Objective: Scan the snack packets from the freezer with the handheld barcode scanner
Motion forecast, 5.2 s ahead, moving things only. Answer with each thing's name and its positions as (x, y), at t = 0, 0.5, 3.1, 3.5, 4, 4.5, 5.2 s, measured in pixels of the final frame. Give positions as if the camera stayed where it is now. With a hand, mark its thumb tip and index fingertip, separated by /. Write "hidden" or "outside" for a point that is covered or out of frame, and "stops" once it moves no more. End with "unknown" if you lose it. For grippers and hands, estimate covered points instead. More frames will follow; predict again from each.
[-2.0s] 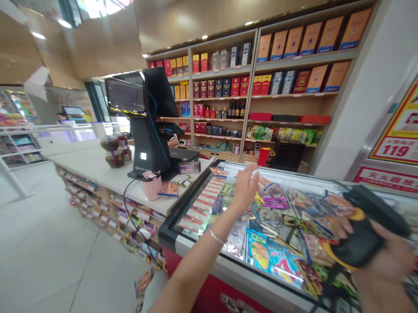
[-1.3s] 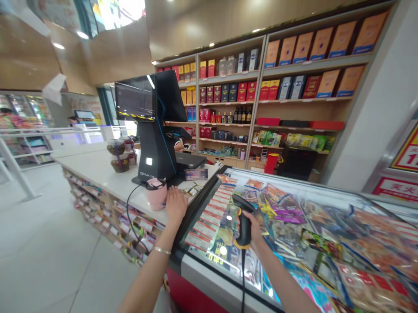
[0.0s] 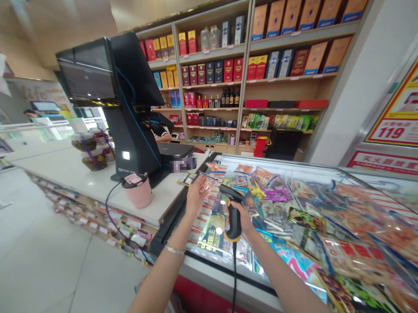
black and yellow barcode scanner: (233, 213) (235, 212) hidden (225, 181) (219, 190) (232, 188) (280, 210)
green and white snack packet: (188, 180) (188, 180) (188, 180) (188, 180) (186, 176) (188, 165) (237, 180)
left hand: (205, 190)/(202, 176) (206, 190)/(204, 178) (243, 171)/(247, 160) (192, 172)/(191, 166) (189, 182)/(182, 176) (193, 171)/(189, 163) (238, 186)/(234, 177)

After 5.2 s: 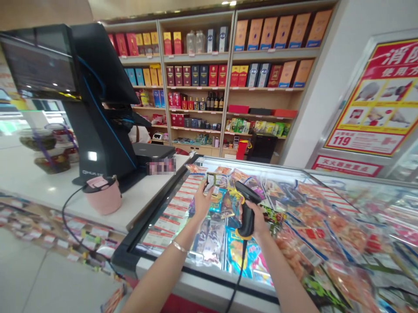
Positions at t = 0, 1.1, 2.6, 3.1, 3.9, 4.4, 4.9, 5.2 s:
black and yellow barcode scanner: (247, 209) (245, 212) (378, 231) (350, 215) (335, 204) (237, 190) (229, 203) (230, 202)
green and white snack packet: (212, 182) (218, 181) (277, 211) (280, 208) stops
left hand: (213, 187)/(209, 179) (215, 188)/(211, 180) (308, 221)/(303, 214) (310, 218)/(306, 211) (261, 195)/(264, 193) (201, 181)/(201, 175) (194, 176)/(194, 174) (190, 176)/(192, 179)
right hand: (245, 201)/(243, 205) (244, 202)/(241, 207) (390, 232)/(373, 224) (359, 212)/(347, 211) (342, 200)/(330, 199) (239, 186)/(236, 191) (227, 194)/(225, 198) (229, 194)/(227, 198)

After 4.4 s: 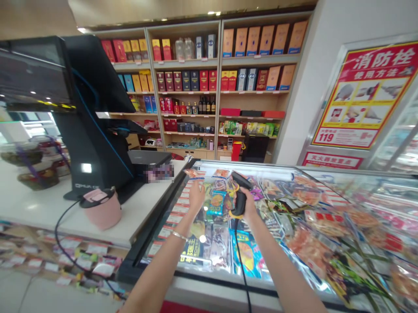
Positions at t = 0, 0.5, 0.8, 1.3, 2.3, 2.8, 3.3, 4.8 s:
black and yellow barcode scanner: (240, 193) (232, 206) (233, 205) (233, 206) (233, 206) (234, 205) (354, 247) hidden
orange snack packet with blue edge: (195, 173) (196, 175) (196, 176) (196, 187) (201, 181) (201, 182) (288, 222) hidden
left hand: (202, 186)/(202, 180) (194, 182)/(194, 179) (190, 182)/(192, 185) (188, 185)/(179, 188) (195, 181)/(196, 185) (195, 182)/(196, 184) (276, 215)/(270, 209) (231, 192)/(227, 184)
right hand: (241, 188)/(239, 194) (230, 197)/(228, 201) (231, 197)/(230, 202) (231, 198)/(229, 203) (232, 197)/(229, 202) (234, 195)/(231, 199) (355, 235)/(343, 231) unknown

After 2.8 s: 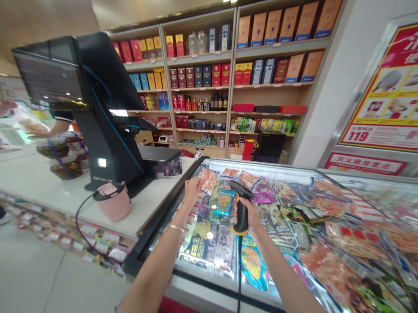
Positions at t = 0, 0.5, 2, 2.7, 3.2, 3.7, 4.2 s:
black and yellow barcode scanner: (241, 209) (395, 280) hidden (236, 212) (237, 211) (234, 219) (232, 219)
orange snack packet with blue edge: (208, 180) (300, 230) hidden (292, 235) stops
orange snack packet with blue edge: (231, 173) (231, 173) (231, 173) (231, 173) (223, 172) (206, 176) (210, 177)
left hand: (202, 180)/(203, 182) (288, 223)/(282, 216) (238, 194)/(235, 184) (217, 182)/(216, 176) (221, 178)/(220, 179) (203, 189)/(202, 188) (206, 190)/(200, 192)
right hand: (241, 197)/(238, 201) (399, 266)/(379, 256) unknown

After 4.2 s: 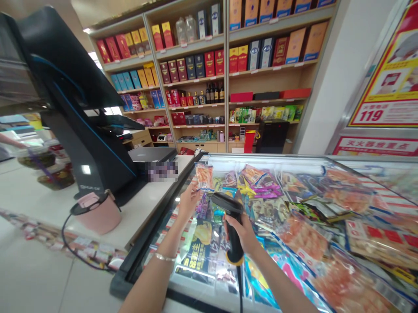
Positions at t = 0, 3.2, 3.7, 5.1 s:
black and yellow barcode scanner: (232, 226) (269, 205) (229, 234) (223, 231)
orange snack packet with blue edge: (204, 177) (205, 181) (199, 191) (192, 190)
left hand: (202, 191)/(196, 195) (196, 180)/(200, 176) (188, 186)/(193, 181) (180, 186)/(185, 183)
right hand: (226, 215)/(225, 223) (271, 192)/(268, 199) (219, 228)/(220, 233) (216, 238)/(224, 248)

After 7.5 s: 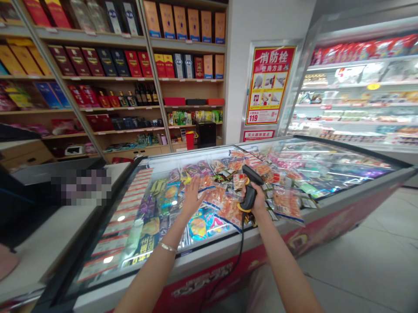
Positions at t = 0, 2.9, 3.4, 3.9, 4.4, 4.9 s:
black and yellow barcode scanner: (250, 188) hidden hidden (188, 225) (173, 242) hidden

